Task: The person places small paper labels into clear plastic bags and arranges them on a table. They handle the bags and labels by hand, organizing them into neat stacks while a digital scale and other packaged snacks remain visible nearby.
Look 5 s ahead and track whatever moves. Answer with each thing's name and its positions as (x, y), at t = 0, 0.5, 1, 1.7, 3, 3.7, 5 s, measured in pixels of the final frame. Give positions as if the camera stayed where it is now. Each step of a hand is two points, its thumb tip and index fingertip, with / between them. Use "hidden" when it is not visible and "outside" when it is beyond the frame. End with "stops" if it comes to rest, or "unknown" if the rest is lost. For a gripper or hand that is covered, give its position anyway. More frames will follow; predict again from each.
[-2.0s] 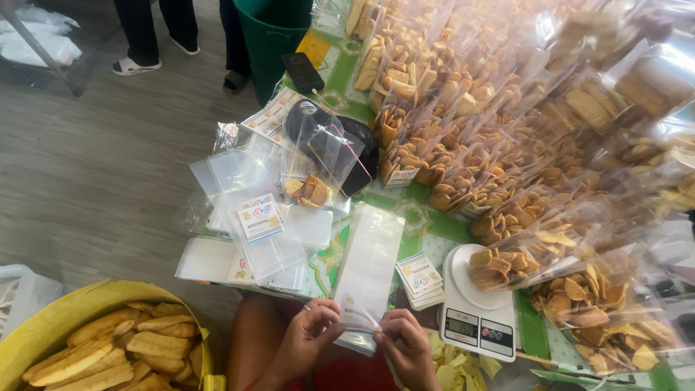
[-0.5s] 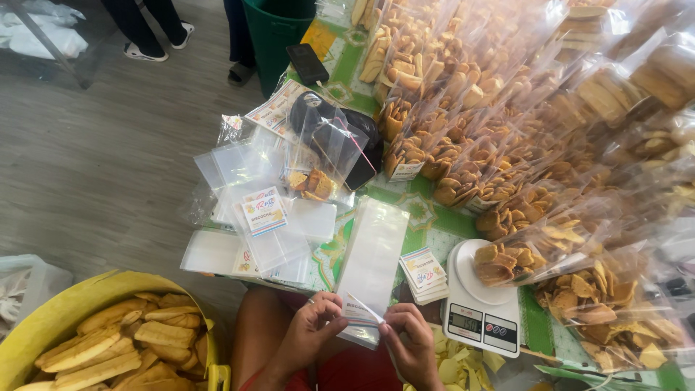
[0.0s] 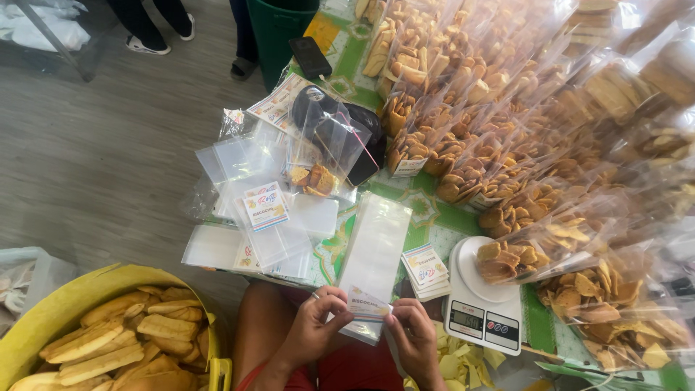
printed sticker label: (368, 305) (368, 306) (369, 301) (386, 267) (372, 286) (375, 289) (278, 216)
clear plastic bag: (375, 266) (375, 266) (375, 266) (375, 266) (375, 266) (376, 270) (276, 214)
left hand: (351, 318)/(345, 316) (351, 318)/(346, 316) (353, 317)/(347, 314) (370, 275)/(362, 276) (360, 297)/(349, 291) (365, 298)/(368, 271) (282, 219)/(262, 194)
right hand: (388, 317)/(390, 319) (388, 318)/(391, 319) (388, 319)/(390, 320) (404, 287)/(406, 293) (384, 303)/(395, 306) (377, 314)/(402, 294) (437, 277)/(453, 266)

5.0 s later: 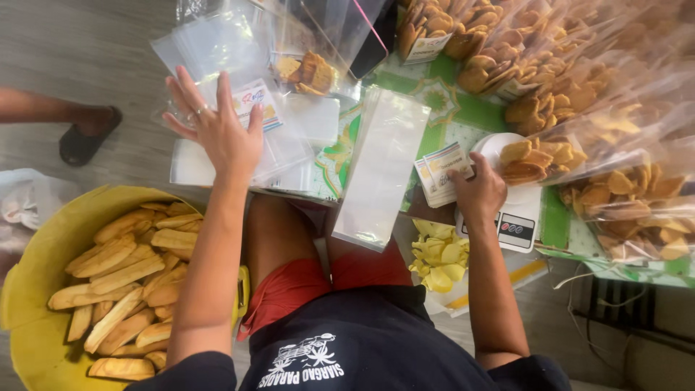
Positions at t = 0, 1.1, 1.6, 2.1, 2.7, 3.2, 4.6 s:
printed sticker label: (255, 106) (241, 102) stops
clear plastic bag: (251, 104) (235, 97) stops
printed sticker label: (445, 168) (412, 233) (375, 198) (365, 202) (364, 214) (368, 214) (394, 271)
yellow sticker backing paper: hidden (409, 228) (374, 194) (365, 198) (363, 210) (368, 210) (404, 261)
left hand: (263, 109)/(231, 76) (386, 215)/(392, 214) (366, 219)/(361, 216) (375, 231)/(372, 229) (381, 240)/(375, 236) (379, 241)/(377, 239) (374, 255)/(380, 254)
right hand: (450, 172)/(470, 158) (415, 209)/(414, 206) (399, 219)/(396, 210) (383, 229)/(380, 226) (390, 235)/(394, 234) (389, 233)/(391, 234) (419, 257)/(411, 255)

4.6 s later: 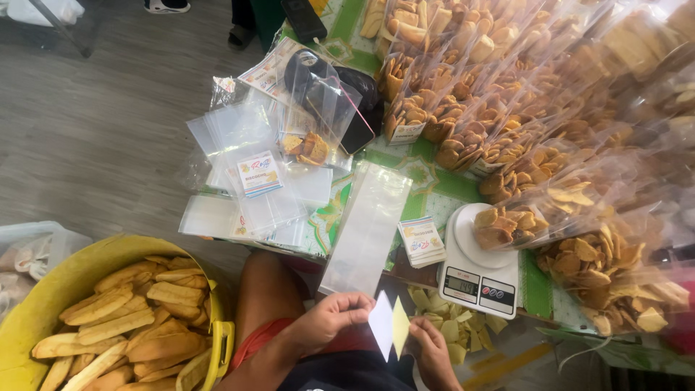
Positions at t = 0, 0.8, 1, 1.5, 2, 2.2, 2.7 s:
printed sticker label: (381, 324) (362, 279) (365, 276) (361, 274) (376, 250) stops
left hand: (365, 312)/(372, 312) (345, 284)/(352, 280) (348, 287)/(354, 282) (348, 277)/(345, 277) (359, 252)/(353, 254) stops
right hand: (414, 322)/(406, 321) (384, 330)/(398, 324) (364, 306)/(375, 298) (378, 290)/(385, 290) (389, 264)/(394, 264) (386, 260)/(395, 254) (392, 260)/(397, 264)

